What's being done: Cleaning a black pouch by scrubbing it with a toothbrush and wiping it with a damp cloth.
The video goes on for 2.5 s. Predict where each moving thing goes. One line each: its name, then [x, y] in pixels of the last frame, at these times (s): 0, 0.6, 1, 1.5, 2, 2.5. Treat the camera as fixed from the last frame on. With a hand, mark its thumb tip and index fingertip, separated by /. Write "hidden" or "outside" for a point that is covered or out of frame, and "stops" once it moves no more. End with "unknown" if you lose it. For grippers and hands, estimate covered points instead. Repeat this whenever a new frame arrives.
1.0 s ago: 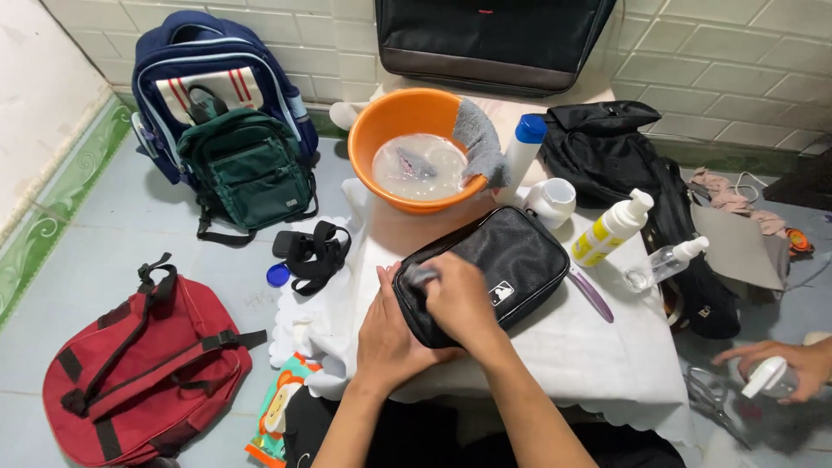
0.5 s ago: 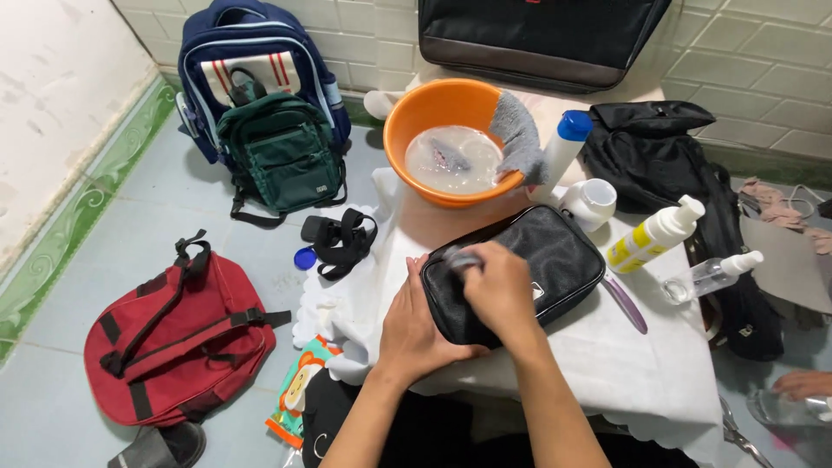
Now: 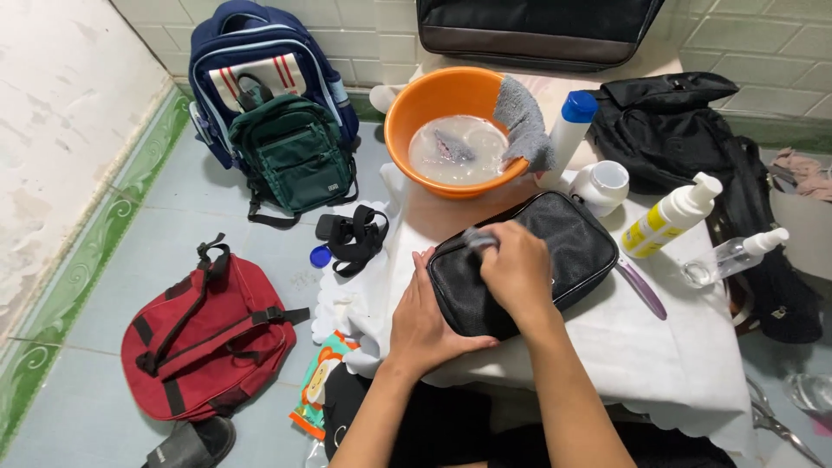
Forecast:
small grey cloth: [480, 239] [545, 214] [457, 261] [448, 277] [581, 198] [489, 242]
right hand: [494, 252]/[480, 239] [563, 224]/[552, 214] [471, 267]/[455, 257] [470, 286]/[440, 275] [590, 204]/[583, 188] [508, 248]/[493, 241]

